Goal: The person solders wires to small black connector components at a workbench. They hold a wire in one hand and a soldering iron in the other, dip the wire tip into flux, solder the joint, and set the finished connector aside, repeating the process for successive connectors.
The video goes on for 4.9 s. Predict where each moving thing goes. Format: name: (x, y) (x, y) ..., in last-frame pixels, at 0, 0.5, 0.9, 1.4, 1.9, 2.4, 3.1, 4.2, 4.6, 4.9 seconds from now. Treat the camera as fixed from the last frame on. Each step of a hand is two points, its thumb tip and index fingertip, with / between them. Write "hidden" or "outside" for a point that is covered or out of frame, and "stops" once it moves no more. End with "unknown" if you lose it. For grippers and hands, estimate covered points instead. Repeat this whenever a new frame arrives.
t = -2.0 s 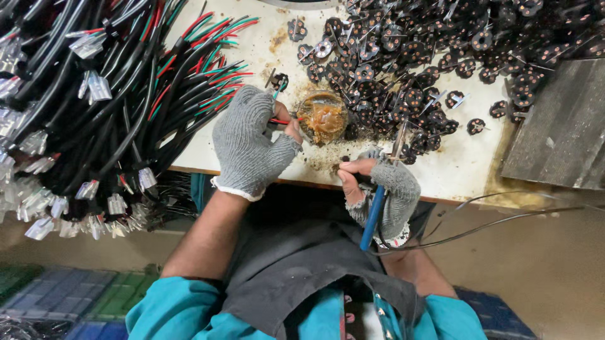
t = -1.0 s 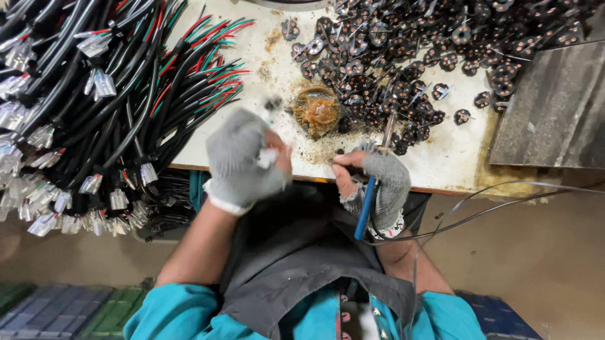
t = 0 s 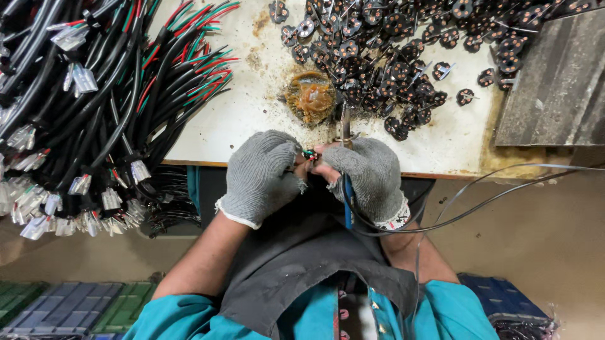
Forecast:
blue-handled soldering iron: (347, 175) (345, 182) (358, 223) (347, 218) (346, 216) (347, 217) (347, 218) (363, 198) (369, 151) (373, 157)
left hand: (304, 167)/(295, 161) (306, 169)/(298, 164) (304, 169)/(293, 170) (301, 172)/(292, 168) (299, 172)/(289, 168) (297, 176)/(289, 167) (298, 180)/(290, 167) (299, 166)/(293, 160) stops
right hand: (317, 167)/(320, 155) (317, 172)/(319, 162) (325, 213)/(331, 184) (323, 204)/(320, 204) (325, 201)/(320, 200) (325, 193)/(334, 212) (328, 206)/(324, 202) (331, 198)/(333, 191) (332, 136)/(358, 122) (340, 136)/(363, 132)

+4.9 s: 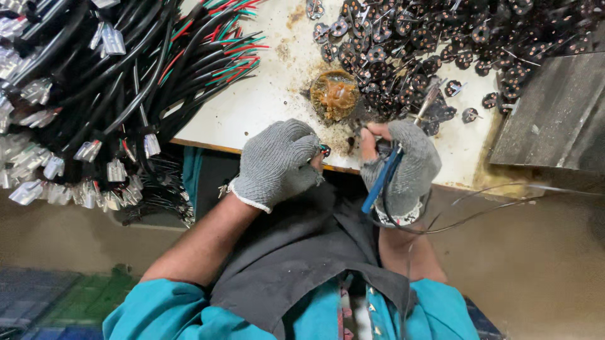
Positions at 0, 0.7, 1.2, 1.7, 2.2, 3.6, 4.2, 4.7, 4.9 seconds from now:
blue-handled soldering iron: (397, 153) (380, 176) (366, 174) (355, 176) (361, 180) (398, 176) (363, 177) stops
black cable with round connector attached: (319, 150) (319, 151) (317, 152) (319, 152) (320, 151) (332, 110) hidden hidden hidden
left hand: (318, 156)/(313, 151) (319, 154)/(313, 149) (317, 156)/(311, 150) (318, 156)/(311, 152) (319, 154)/(311, 151) (306, 113)/(287, 110) (313, 197)/(306, 175) (164, 106)/(142, 89) (151, 97)/(137, 96)
right hand: (364, 131)/(393, 127) (353, 157)/(361, 150) (348, 155)/(348, 147) (341, 165)/(337, 158) (339, 157)/(343, 152) (354, 170)/(366, 140) (347, 156)/(350, 154) (343, 156)/(347, 153) (344, 157)/(348, 148)

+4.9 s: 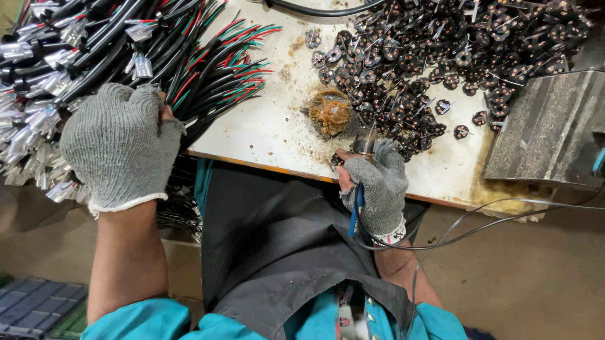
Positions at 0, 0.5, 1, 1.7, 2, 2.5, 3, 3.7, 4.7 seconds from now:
blue-handled soldering iron: (360, 185) (410, 207) (390, 212) (392, 212) (388, 209) (388, 209) (389, 204) (373, 192) (367, 188)
black cable with red and green wires: (163, 104) (314, 203) (320, 204) (317, 200) (311, 196) (311, 198) (313, 199) (291, 131) (297, 130)
left hand: (168, 111)/(157, 110) (278, 218)/(277, 215) (335, 215)/(328, 203) (328, 209)/(327, 197) (323, 206)/(323, 197) (316, 208)/(327, 197) (330, 200)/(331, 190) (307, 136)/(300, 134) (317, 135)/(306, 134)
right hand: (341, 168)/(344, 160) (363, 192)/(364, 180) (348, 205)/(353, 200) (344, 206)/(352, 202) (339, 196)/(347, 197) (339, 200)/(351, 197) (344, 192)/(349, 189) (350, 165)/(354, 161) (349, 177)/(351, 175)

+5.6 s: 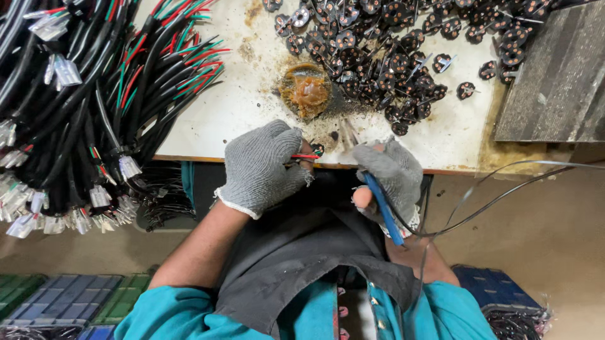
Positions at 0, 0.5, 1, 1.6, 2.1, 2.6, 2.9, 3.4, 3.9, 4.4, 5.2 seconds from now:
blue-handled soldering iron: (374, 189) (371, 199) (366, 200) (362, 202) (373, 200) (367, 206) (365, 207) (363, 204) (366, 187) (374, 190) (376, 189)
right hand: (352, 199)/(360, 154) (345, 191)/(349, 176) (342, 191)/(343, 175) (337, 190)/(337, 178) (351, 190)/(349, 177) (346, 190)/(341, 181) (344, 190)/(336, 180) (343, 192)/(340, 180) (340, 175)/(343, 159) (348, 178)/(350, 164) (342, 168)/(352, 159)

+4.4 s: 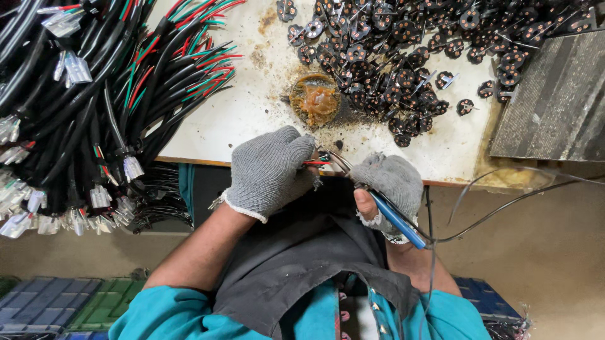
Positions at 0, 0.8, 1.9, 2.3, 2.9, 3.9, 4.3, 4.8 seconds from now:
blue-handled soldering iron: (377, 199) (379, 199) (381, 178) (372, 178) (372, 182) (380, 170) (377, 170) (373, 170)
black cable with red and green wires: (306, 162) (306, 162) (304, 164) (313, 170) (305, 170) (261, 100) stops
small round black connector: (323, 157) (323, 156) (320, 140) (323, 152) (323, 147) (271, 65) stops
left hand: (311, 168)/(305, 155) (309, 165)/(304, 155) (312, 172)/(307, 171) (308, 185)/(305, 181) (314, 183)/(315, 172) (279, 113)/(267, 108) stops
right hand: (353, 187)/(355, 173) (346, 177)/(356, 168) (328, 186)/(347, 167) (328, 172)/(337, 174) (327, 176)/(338, 175) (343, 153)/(351, 150) (341, 155)/(355, 153) (340, 155)/(344, 151)

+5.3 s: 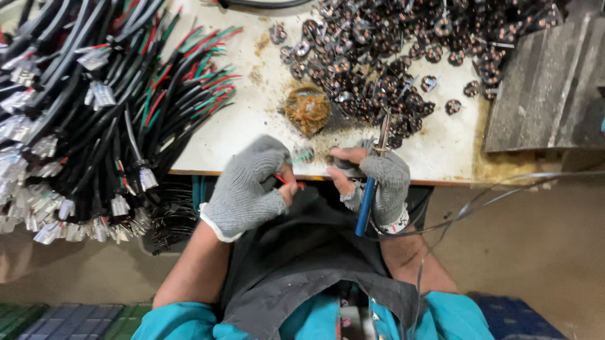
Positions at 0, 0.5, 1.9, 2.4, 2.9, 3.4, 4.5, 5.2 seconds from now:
blue-handled soldering iron: (372, 179) (349, 181) (361, 211) (355, 223) (359, 218) (364, 215) (359, 224) (440, 172)
black cable with red and green wires: (281, 173) (308, 185) (306, 158) stops
small round black connector: (305, 155) (323, 178) (316, 157) stops
left hand: (289, 188)/(282, 181) (310, 205)/(307, 197) (311, 164)/(302, 161) (311, 166)/(304, 161) (312, 168)/(304, 164) (313, 164)/(304, 161) (312, 169)/(304, 163) (313, 164)/(304, 161)
right hand: (330, 166)/(352, 166) (330, 174)/(325, 166) (332, 207)/(340, 182) (339, 209)/(337, 203) (341, 209)/(339, 192) (346, 200)/(341, 186) (346, 214)/(339, 199) (405, 154)/(433, 150)

